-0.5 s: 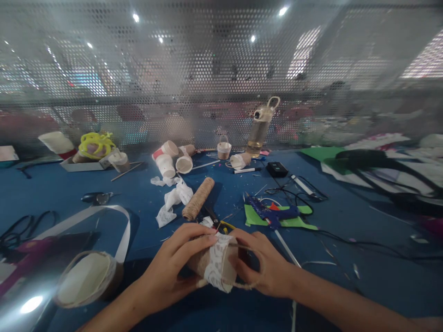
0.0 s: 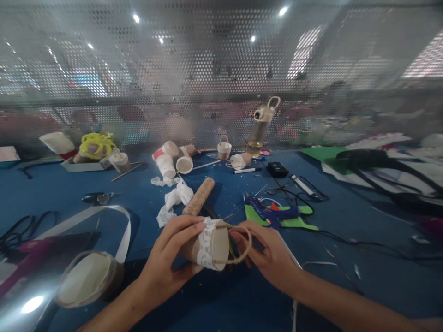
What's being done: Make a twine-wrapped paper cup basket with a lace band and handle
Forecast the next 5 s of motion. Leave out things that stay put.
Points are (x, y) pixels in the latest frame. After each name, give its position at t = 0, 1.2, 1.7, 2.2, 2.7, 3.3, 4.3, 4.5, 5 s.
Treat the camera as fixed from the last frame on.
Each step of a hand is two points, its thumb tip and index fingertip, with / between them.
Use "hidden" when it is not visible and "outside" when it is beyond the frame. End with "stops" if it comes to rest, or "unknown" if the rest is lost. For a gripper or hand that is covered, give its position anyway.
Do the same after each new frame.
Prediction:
twine-wrapped cup basket with lace band and handle: (208, 245) (216, 260) (219, 267) stops
left hand: (203, 255)/(204, 227) (205, 264)/(216, 241) (213, 277)/(220, 245) (211, 274)/(222, 247) (211, 274)/(221, 247) (211, 274)/(221, 248) (214, 282)/(224, 249) stops
right hand: (233, 232)/(236, 247) (230, 245)/(240, 255) (234, 253)/(238, 258) (230, 251)/(233, 259) (229, 252)/(234, 262) (227, 252)/(236, 264) (227, 253)/(241, 266) (228, 252)/(241, 266) (228, 254)/(238, 267)

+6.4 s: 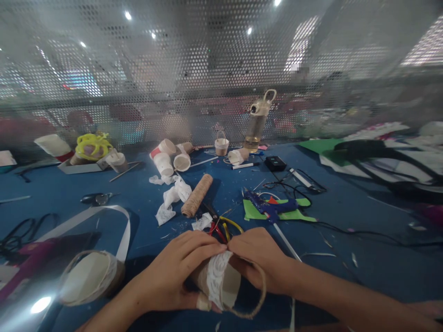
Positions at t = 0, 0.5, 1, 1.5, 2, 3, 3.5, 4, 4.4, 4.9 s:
twine-wrapped cup basket with lace band and handle: (218, 279) (218, 280) (216, 285) (215, 277) (217, 275) (218, 265) (223, 270) (213, 267) (215, 274) (218, 282)
left hand: (221, 313)/(225, 249) (220, 310)/(225, 250) (218, 330)/(226, 250) (192, 236)/(207, 220) (202, 261)/(216, 235) (213, 291)/(219, 259) (210, 289)/(222, 271) (210, 292)/(217, 245) (211, 296)/(221, 253) (211, 304)/(222, 260)
right hand: (229, 252)/(240, 267) (225, 264)/(233, 258) (230, 258)/(236, 267) (229, 254)/(232, 260) (227, 253)/(231, 257) (217, 264)/(224, 255) (221, 275)/(242, 282) (217, 268)/(238, 278) (220, 272)/(233, 277) (224, 281)/(237, 282)

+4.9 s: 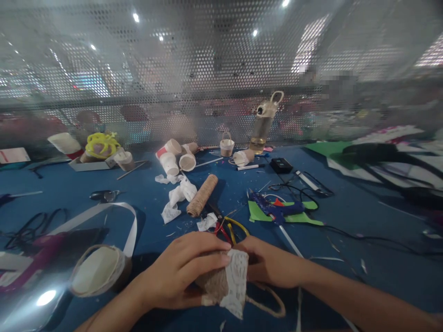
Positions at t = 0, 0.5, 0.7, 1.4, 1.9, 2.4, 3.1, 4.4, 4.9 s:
twine-wrapped cup basket with lace band and handle: (226, 279) (209, 233) (211, 237) (212, 181) (213, 154) stops
left hand: (219, 301)/(231, 258) (210, 258)/(203, 215) (213, 264)/(206, 219) (218, 282)/(212, 225) (215, 288)/(205, 211) (231, 329)/(231, 234) (229, 321)/(252, 284) (229, 327)/(246, 296) (223, 286)/(229, 277)
right hand: (231, 279)/(244, 281) (242, 236)/(234, 237) (238, 254)/(238, 249) (221, 167)/(222, 180) (202, 228)/(198, 223) (209, 259)/(211, 261) (225, 274)/(236, 284) (223, 226)/(224, 240) (230, 228)/(233, 234)

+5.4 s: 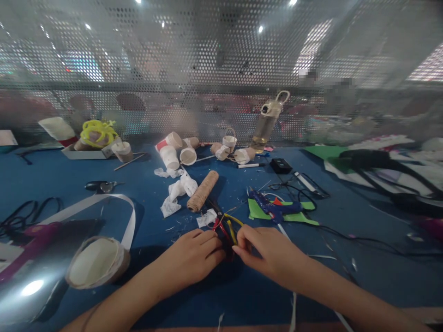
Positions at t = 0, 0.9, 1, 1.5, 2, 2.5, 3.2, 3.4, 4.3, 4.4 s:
stack of white paper cups: (169, 157) (169, 157) (169, 157) (169, 157) (160, 155) (180, 164) (206, 205) (207, 205) (170, 175) (166, 172)
white paper cup with pink blossom print: hidden hidden hidden hidden hidden (203, 170) (252, 232) (252, 250) (195, 190) (195, 192)
left hand: (220, 255)/(224, 253) (214, 247)/(220, 243) (215, 247)/(219, 243) (215, 248)/(221, 245) (215, 252)/(220, 252) (189, 221)/(194, 216) (187, 212)/(193, 215) (186, 210)/(190, 208) unknown

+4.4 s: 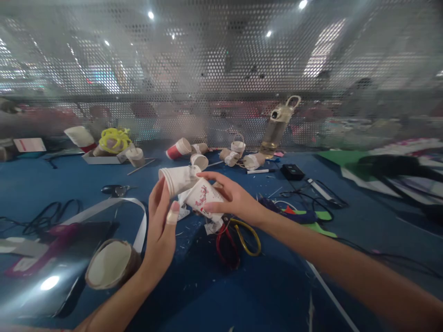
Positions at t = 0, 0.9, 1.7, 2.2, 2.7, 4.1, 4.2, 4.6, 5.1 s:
stack of white paper cups: (177, 179) (182, 165) stops
white paper cup with pink blossom print: (205, 199) (221, 222) (237, 265) (244, 292) (244, 298) stops
roll of jute twine: (205, 199) (205, 199) (205, 199) (205, 199) (205, 199) (214, 185) (213, 186) (218, 190) (218, 190)
left hand: (176, 202)/(172, 179) (206, 229)/(205, 221) (232, 290)/(223, 269) (230, 320)/(225, 293) (229, 329)/(225, 298) (231, 329)/(228, 299) (230, 329)/(228, 300) (228, 324)/(227, 299) (229, 326)/(228, 298)
right hand: (203, 210)/(197, 175) (217, 235)/(224, 205) (250, 297)/(239, 258) (294, 249)/(292, 250) (232, 207)/(234, 208) (219, 187)/(217, 188) (221, 192)/(222, 195) (259, 230)/(256, 234) (253, 255)/(244, 244)

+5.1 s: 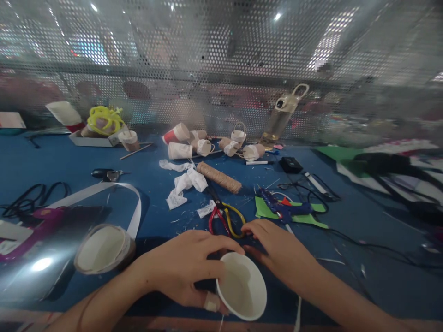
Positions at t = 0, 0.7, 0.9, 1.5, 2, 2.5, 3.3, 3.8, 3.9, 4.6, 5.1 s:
white paper cup with pink blossom print: (241, 287) (236, 260) (235, 255) (241, 263) (237, 261) stops
roll of jute twine: (219, 178) (219, 178) (219, 178) (219, 178) (219, 178) (219, 178) (217, 177) (236, 183) (242, 189) (232, 192) (207, 179)
left hand: (227, 311)/(227, 284) (229, 290)/(222, 263) (228, 280)/(219, 257) (231, 286)/(228, 255) (222, 242)/(220, 233) (219, 236)/(218, 234) (216, 234)/(219, 233) (197, 201)/(201, 208) (193, 195)/(199, 204) (187, 213)/(197, 223) (206, 234)/(216, 242)
right hand: (250, 244)/(242, 233) (272, 226)/(262, 230) (278, 223)/(276, 230) (268, 209)/(269, 211) (233, 241)/(228, 245) (235, 217)/(231, 218) (223, 184)/(220, 174) (250, 193)/(242, 175) (255, 201)/(247, 181) (238, 199)/(234, 185) (208, 187)/(201, 199)

